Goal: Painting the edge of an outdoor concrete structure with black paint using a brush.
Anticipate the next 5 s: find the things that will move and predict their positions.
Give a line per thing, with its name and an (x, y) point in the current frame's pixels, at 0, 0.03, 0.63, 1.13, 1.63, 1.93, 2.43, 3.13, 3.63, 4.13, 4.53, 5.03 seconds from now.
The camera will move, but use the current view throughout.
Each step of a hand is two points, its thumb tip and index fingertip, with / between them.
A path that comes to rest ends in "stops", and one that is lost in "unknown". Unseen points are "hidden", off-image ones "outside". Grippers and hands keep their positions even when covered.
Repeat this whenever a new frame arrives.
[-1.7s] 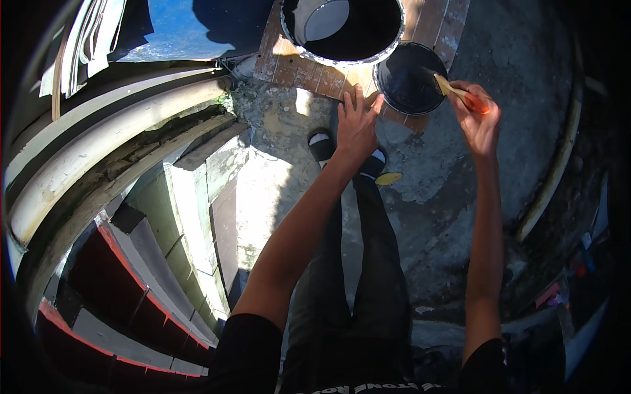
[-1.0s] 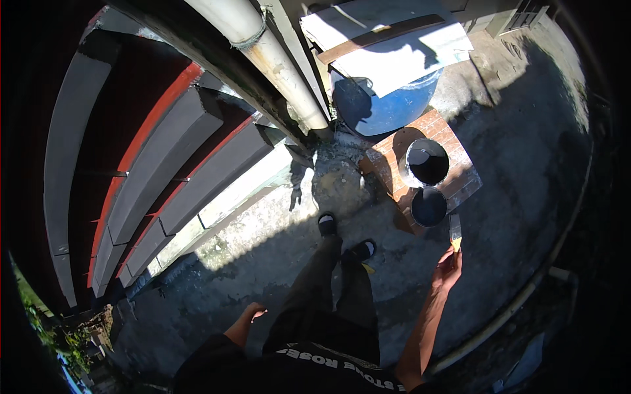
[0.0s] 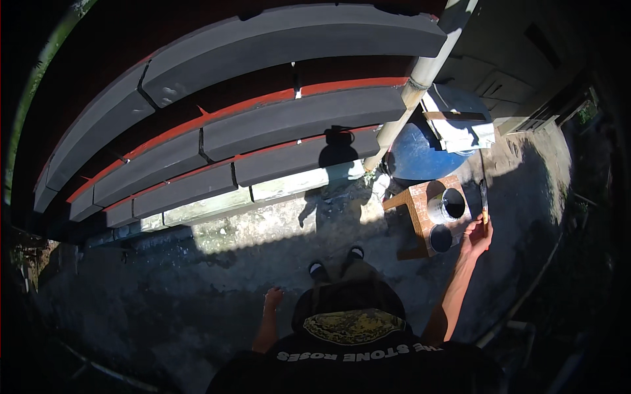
paintbrush with orange-tipped wooden handle: (485, 213) (484, 211) (453, 161) (429, 122) (409, 117) (418, 133) (418, 134) (413, 130) (409, 136) (413, 135) (416, 133) (412, 105)
left hand: (282, 293)/(281, 291) (284, 288)/(283, 285) (335, 163)/(334, 147) (368, 144)/(367, 106) unknown
right hand: (489, 225)/(487, 215) (488, 220)/(485, 211) (463, 165)/(459, 161) (436, 126)/(433, 124) (415, 118)/(411, 118) (423, 131)/(420, 132) (424, 131)/(420, 133) (419, 130)/(416, 133) (413, 133)/(411, 137) (416, 131)/(414, 136) (419, 129)/(417, 133) (416, 103)/(414, 106)

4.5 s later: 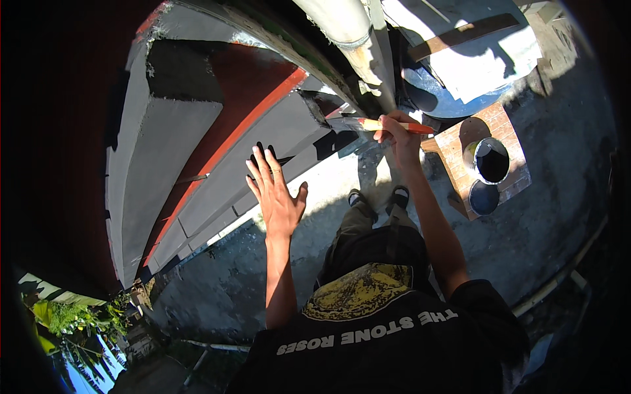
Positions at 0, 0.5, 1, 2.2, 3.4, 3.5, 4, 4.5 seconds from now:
paintbrush with orange-tipped wooden handle: (377, 125) (353, 82) (355, 85) (359, 82) (350, 103) (356, 103) (354, 95) (350, 97)
right hand: (381, 116)/(379, 122) (358, 74)/(359, 79) (364, 78)/(362, 82) (368, 79)/(366, 83) (358, 96)/(358, 104) (360, 95)/(360, 104) (357, 93)/(359, 101) (354, 91)/(356, 98)

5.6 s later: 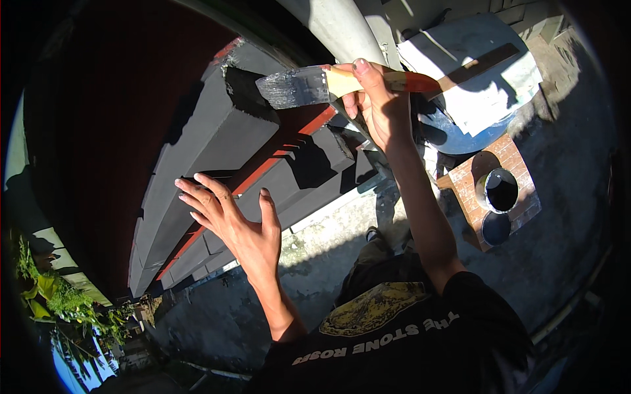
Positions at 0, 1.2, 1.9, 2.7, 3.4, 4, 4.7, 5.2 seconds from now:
paintbrush with orange-tipped wooden handle: (345, 83) (328, 98) (343, 118) (315, 99) (332, 47) (335, 46) (341, 74) (344, 52)
right hand: (357, 65)/(337, 74) (338, 84)/(320, 88) (345, 104)/(330, 102) (321, 83)/(310, 82) (332, 32)/(327, 37) (333, 40)/(330, 40) (342, 57)/(337, 56) (353, 40)/(345, 40)

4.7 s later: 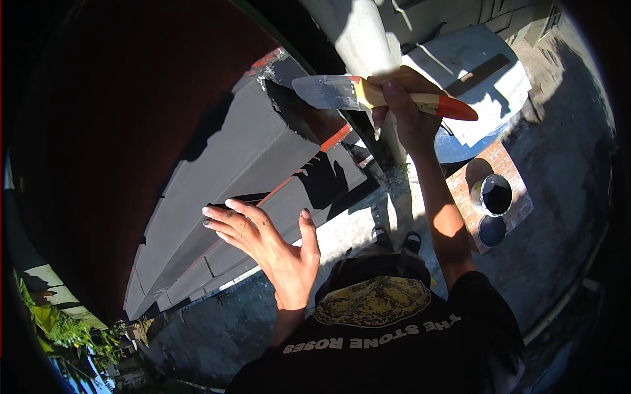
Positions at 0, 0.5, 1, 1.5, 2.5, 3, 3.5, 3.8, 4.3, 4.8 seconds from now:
paintbrush with orange-tipped wooden handle: (377, 96) (380, 73) (356, 63) (351, 122) (369, 163) (378, 167) (376, 140) (390, 117) (371, 135) (382, 136)
right hand: (380, 79)/(373, 77) (391, 63)/(379, 61) (377, 40)/(358, 38) (365, 121)/(349, 112) (372, 168)/(365, 153) (383, 166)/(373, 155) (394, 127)/(372, 125) (410, 114)/(386, 111) (399, 125)/(378, 124) (399, 118)/(379, 117)

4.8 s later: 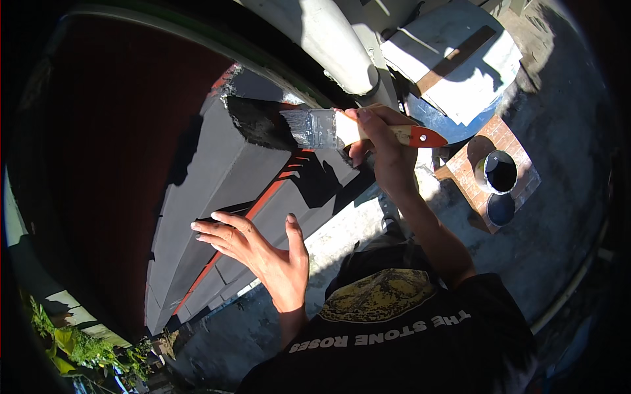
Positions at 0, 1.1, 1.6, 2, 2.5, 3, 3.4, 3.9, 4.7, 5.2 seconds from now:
paintbrush with orange-tipped wooden handle: (355, 131) (320, 115) (330, 124) (331, 135) (301, 113) (352, 124) (355, 125) (338, 153) (308, 120) (336, 129)
right hand: (369, 109)/(350, 111) (329, 98)/(314, 99) (335, 117)/(327, 113) (325, 131)/(318, 125) (314, 114)/(300, 110) (376, 118)/(353, 111) (383, 121)/(361, 116) (347, 149)/(332, 141) (308, 119)/(299, 102) (336, 119)/(324, 118)

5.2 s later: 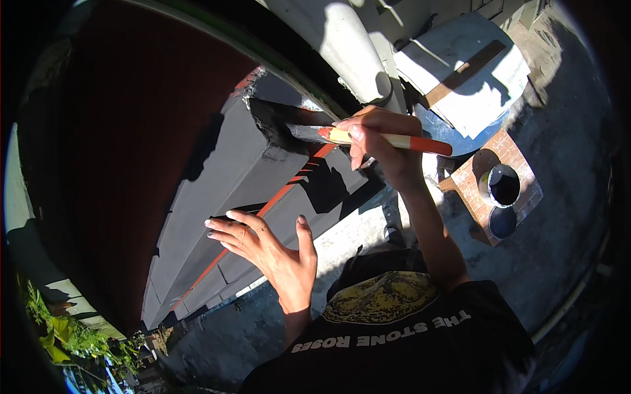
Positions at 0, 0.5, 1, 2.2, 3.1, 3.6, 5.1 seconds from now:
paintbrush with orange-tipped wooden handle: (353, 137) (336, 135) (390, 161) (512, 231) (496, 227) (504, 234) (507, 223)
right hand: (354, 127)/(341, 126) (344, 135)/(336, 124) (405, 158)/(387, 150) (512, 233)/(512, 230) (498, 225)/(498, 223) (506, 231)/(504, 229) (509, 222)/(507, 221)

